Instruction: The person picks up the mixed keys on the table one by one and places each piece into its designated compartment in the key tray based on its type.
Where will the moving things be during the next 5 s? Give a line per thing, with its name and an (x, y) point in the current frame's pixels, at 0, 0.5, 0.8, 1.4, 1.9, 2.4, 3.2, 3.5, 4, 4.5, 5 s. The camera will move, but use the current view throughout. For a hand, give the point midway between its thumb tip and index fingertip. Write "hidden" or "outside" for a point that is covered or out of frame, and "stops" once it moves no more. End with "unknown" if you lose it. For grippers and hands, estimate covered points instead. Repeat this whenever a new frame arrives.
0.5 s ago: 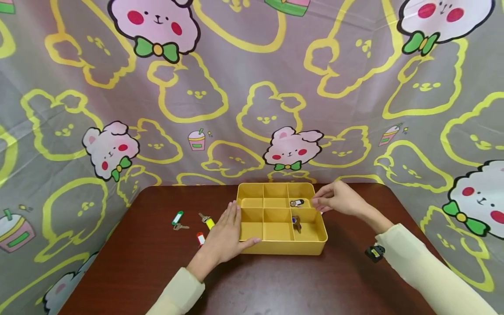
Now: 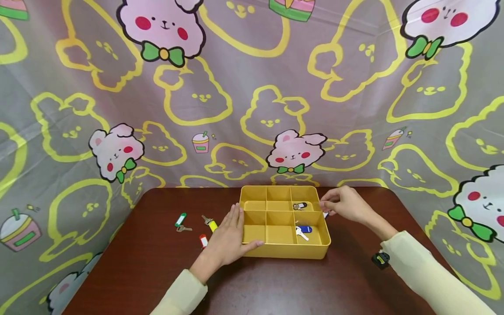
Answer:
right hand: (322, 205) (324, 206) (325, 206) (328, 206) (327, 208) (327, 211) (327, 214) (327, 213) (327, 214) (328, 212) (331, 213)

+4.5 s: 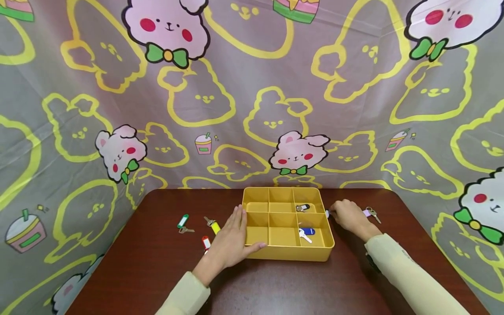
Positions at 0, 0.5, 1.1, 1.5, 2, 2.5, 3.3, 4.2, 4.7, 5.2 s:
key with black tag: (328, 214) (328, 213) (329, 214) (328, 212) (331, 208) (332, 204) (330, 199) (323, 194) (319, 195) (315, 193)
right hand: (331, 214) (334, 215) (332, 214) (332, 210) (332, 206) (336, 202) (335, 194) (329, 188) (324, 189) (319, 187)

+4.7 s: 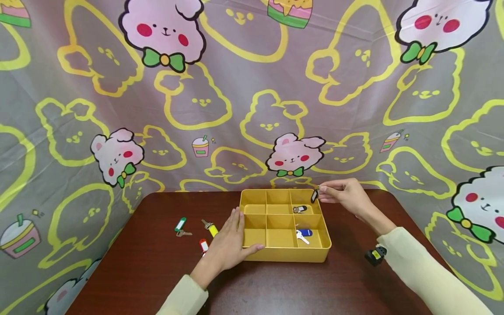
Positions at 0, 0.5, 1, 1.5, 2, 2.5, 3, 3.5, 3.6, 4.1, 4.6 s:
key with black tag: (315, 195) (311, 194) (308, 193) (305, 191) (303, 193) (302, 195) (299, 208) stops
right hand: (320, 189) (315, 188) (312, 187) (307, 186) (306, 188) (305, 190) (304, 190) (306, 190) (307, 191) (311, 190) (322, 191)

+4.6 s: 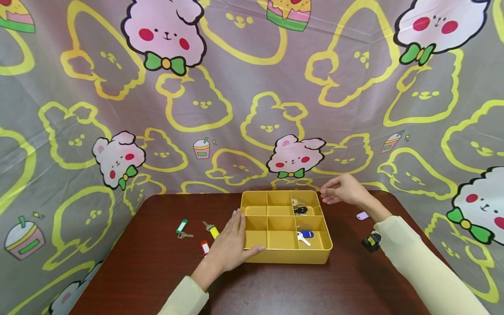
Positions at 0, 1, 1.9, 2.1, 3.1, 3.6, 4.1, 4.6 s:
right hand: (322, 192) (341, 195) (354, 200) (356, 201) (366, 208) (367, 210) (365, 214) (366, 215)

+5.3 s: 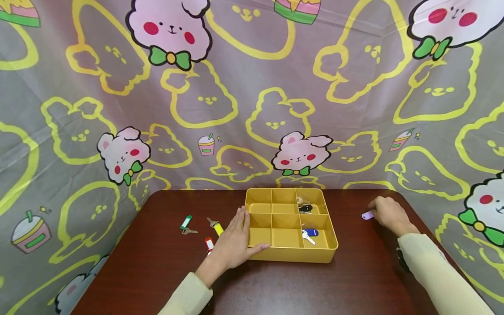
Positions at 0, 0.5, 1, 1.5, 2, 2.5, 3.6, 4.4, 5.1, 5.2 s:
key with lilac tag: (369, 214) (370, 217) (369, 217) (366, 218) (357, 214) (353, 210) (339, 196) (327, 191) (317, 185) (315, 185)
right hand: (373, 213) (373, 212) (371, 211) (366, 212) (364, 211) (358, 208) (344, 189) (332, 183) (322, 178) (319, 177)

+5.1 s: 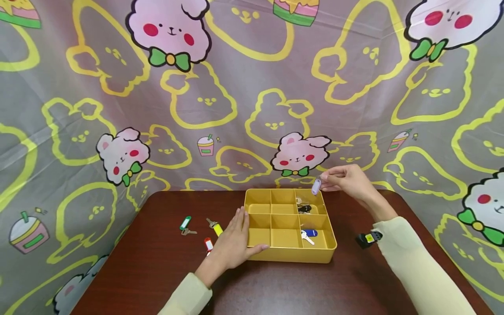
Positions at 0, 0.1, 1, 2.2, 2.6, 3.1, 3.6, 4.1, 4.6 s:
key with lilac tag: (317, 186) (314, 185) (298, 184) (289, 188) (287, 190) (283, 194) (282, 197) (284, 207) (284, 207)
right hand: (321, 178) (318, 177) (302, 174) (293, 180) (290, 182) (285, 187) stops

